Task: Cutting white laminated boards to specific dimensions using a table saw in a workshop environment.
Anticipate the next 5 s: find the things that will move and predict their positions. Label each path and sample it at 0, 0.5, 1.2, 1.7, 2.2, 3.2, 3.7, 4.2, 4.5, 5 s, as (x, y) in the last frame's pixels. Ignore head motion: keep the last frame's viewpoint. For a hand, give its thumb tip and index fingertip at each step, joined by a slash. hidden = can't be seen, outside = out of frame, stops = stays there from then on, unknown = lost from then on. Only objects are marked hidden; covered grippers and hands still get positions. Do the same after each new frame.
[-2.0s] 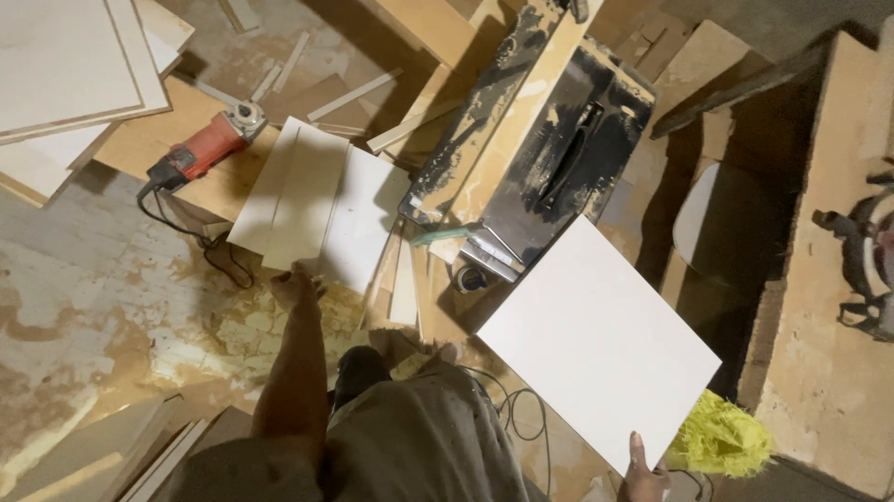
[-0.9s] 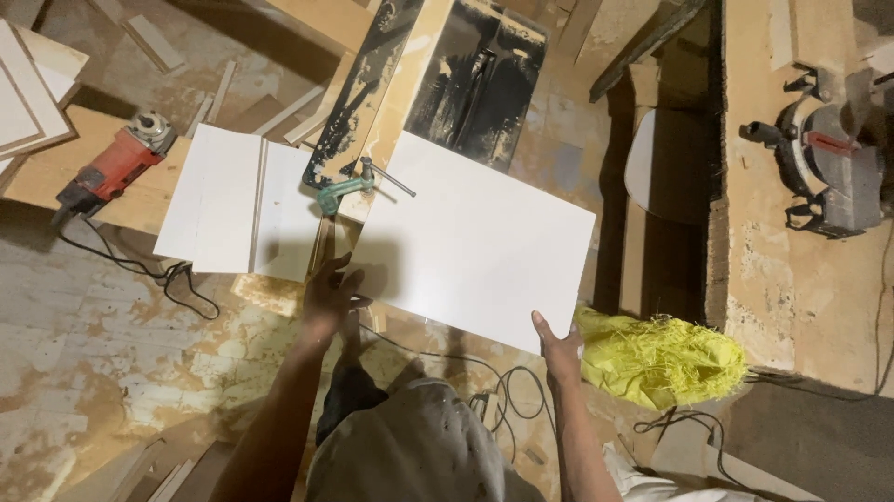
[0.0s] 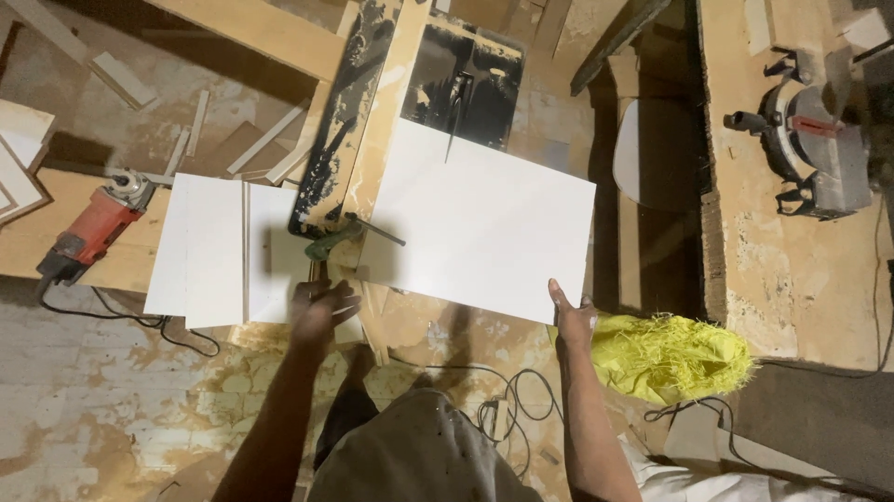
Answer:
white laminated board: (476, 222) (485, 193) (492, 160) (497, 136) (504, 118) (516, 314) (509, 302) (513, 296) (509, 298) (455, 300)
white laminated strip: hidden hidden hidden hidden hidden (460, 6) outside (197, 246) stops
left hand: (347, 283)/(328, 279) (285, 212)/(280, 216) (387, 229)/(386, 181) (398, 191)/(395, 156) (404, 169)/(403, 137) (452, 39)/(447, 10) outside (220, 295)/(217, 315) (221, 304)/(231, 316) (360, 347)/(359, 342)
right hand: (554, 285)/(573, 301) (558, 254)/(572, 272) (564, 222)/(577, 243) (569, 199)/(583, 221) (576, 176)/(588, 199) (564, 354)/(591, 364) (555, 352)/(565, 351) (554, 352)/(585, 355) (550, 357)/(576, 356) (502, 350)/(522, 345)

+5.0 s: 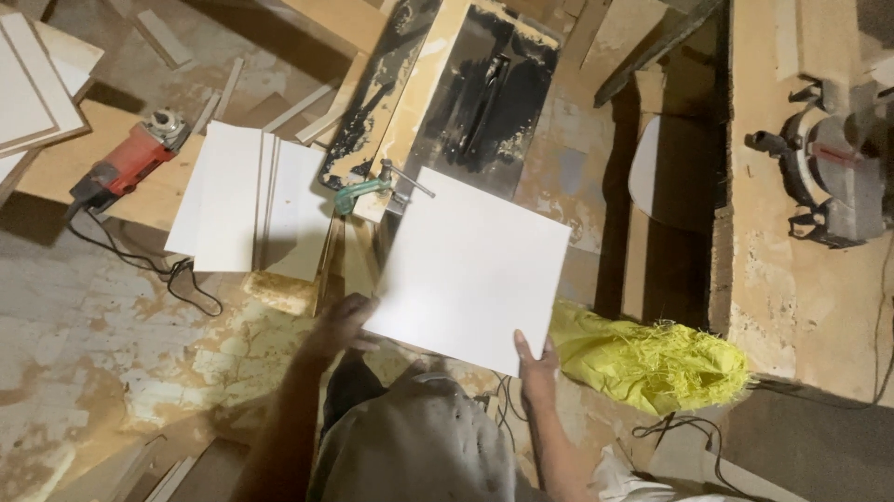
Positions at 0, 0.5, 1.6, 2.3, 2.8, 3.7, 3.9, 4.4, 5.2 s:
white laminated board: (468, 271) (462, 233) (486, 162) (502, 111) (514, 86) (504, 272) (498, 287) (500, 271) (506, 261)
white laminated strip: hidden hidden hidden hidden hidden outside outside outside (226, 192)
left hand: (371, 304)/(370, 301) (392, 257)/(380, 265) (319, 197)/(310, 213) (419, 158)/(427, 136) (433, 135)/(438, 109) (483, 51)/(489, 12) (482, 13)/(494, 4) outside (239, 249)/(245, 265)
right hand: (509, 323)/(528, 323) (508, 294)/(525, 298) (538, 215)/(547, 235) (547, 164)/(567, 194) (556, 138)/(571, 168) (529, 301)/(535, 301) (523, 318)/(525, 322) (521, 316)/(528, 315) (533, 313)/(547, 320)

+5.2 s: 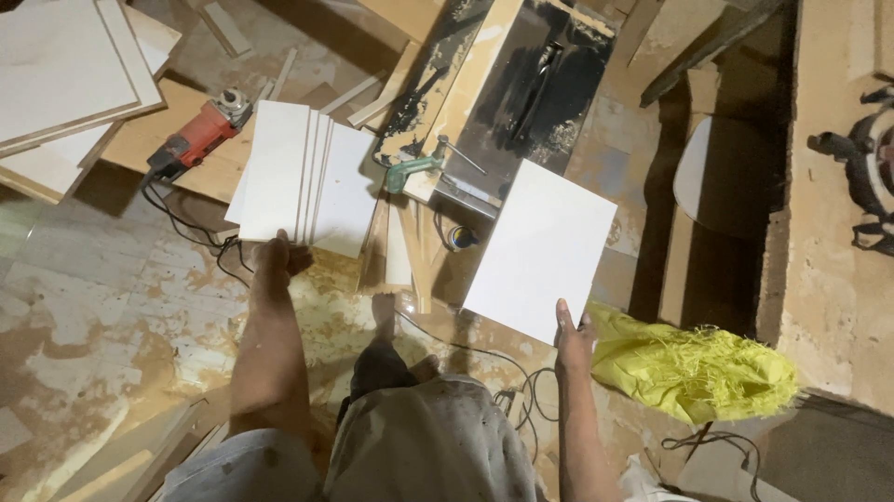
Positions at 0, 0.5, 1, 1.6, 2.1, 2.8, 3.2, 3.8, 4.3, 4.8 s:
white laminated board: (541, 252) (486, 238) (484, 198) (501, 157) (516, 127) (534, 83) (543, 70) (570, 86) (555, 251) (553, 274)
white laminated strip: hidden hidden hidden hidden hidden hidden hidden (538, 19) outside outside
left hand: (285, 227)/(288, 242) (400, 279)/(401, 267) (425, 226)/(408, 233) (427, 206)/(420, 217) (378, 181)/(367, 198) (475, 149)/(482, 117) (481, 126)/(489, 105) (510, 83)/(513, 57) (545, 11)/outside outside
right hand: (566, 305)/(580, 315) (514, 293)/(533, 290) (505, 244)/(533, 242) (520, 195)/(550, 195) (541, 165)/(563, 169) (561, 119)/(578, 127) (571, 99)/(586, 110) (575, 109)/(585, 137) (562, 271)/(555, 286) (561, 303)/(551, 312)

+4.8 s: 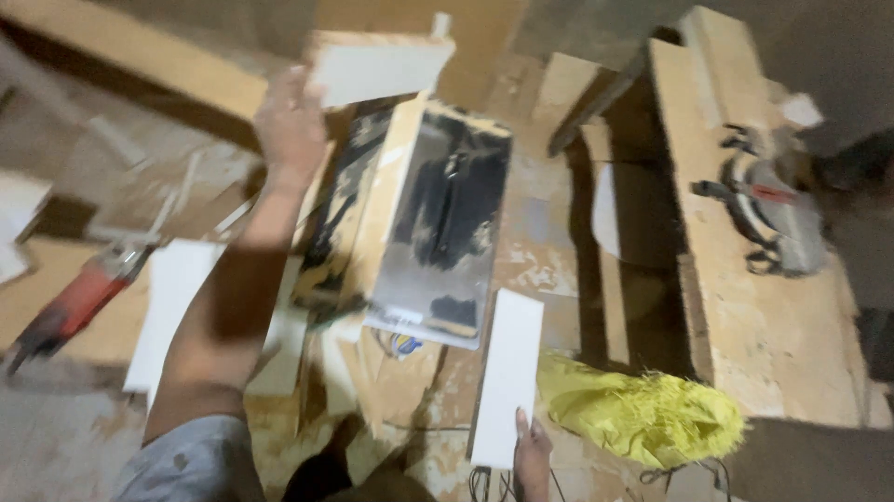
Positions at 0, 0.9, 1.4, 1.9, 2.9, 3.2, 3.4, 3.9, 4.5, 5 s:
white laminated board: (507, 378) (483, 402) (438, 389) (388, 338) (394, 288) (398, 276) (400, 266) (409, 238) (416, 213) (414, 211)
white laminated strip: (380, 67) (169, 313) stops
left hand: (312, 96)/(310, 85) (199, 391)/(173, 388) (322, 407)/(321, 409) (366, 373)/(353, 380) (365, 352)/(346, 351) (374, 352)/(378, 328) (380, 336)/(384, 320) (403, 314)/(396, 289) (411, 284)/(404, 260) (369, 361)/(386, 345)
right hand: (521, 411)/(512, 417) (500, 443)/(493, 442) (461, 431)/(465, 416) (390, 409)/(415, 376) (402, 345)/(423, 327) (402, 333)/(432, 318) (401, 326)/(438, 314) (381, 376)/(395, 341) (391, 333)/(396, 336) (394, 333)/(412, 286)

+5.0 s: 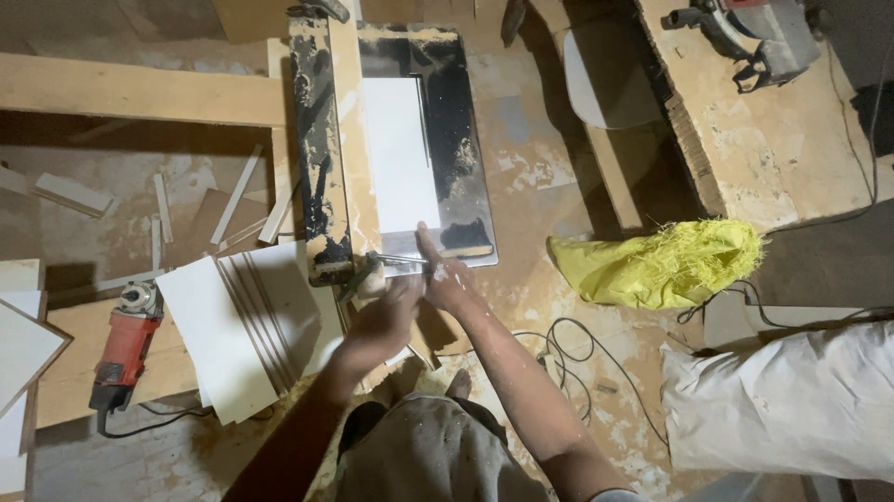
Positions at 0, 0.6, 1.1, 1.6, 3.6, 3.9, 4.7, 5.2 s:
white laminated board: (397, 155) (398, 144) (397, 118) (397, 106) outside (166, 143) (217, 336) (214, 326)
left hand: (410, 308)/(419, 289) (409, 226)/(393, 192) (378, 187)/(393, 163) (396, 179)/(392, 150) (273, 10)/outside (155, 216)/(143, 197) (255, 385)/(206, 395) (281, 366)/(196, 378)
right hand: (423, 275)/(422, 227) (418, 268)/(418, 219) (452, 381)/(440, 361) (514, 456)/(516, 442) unknown

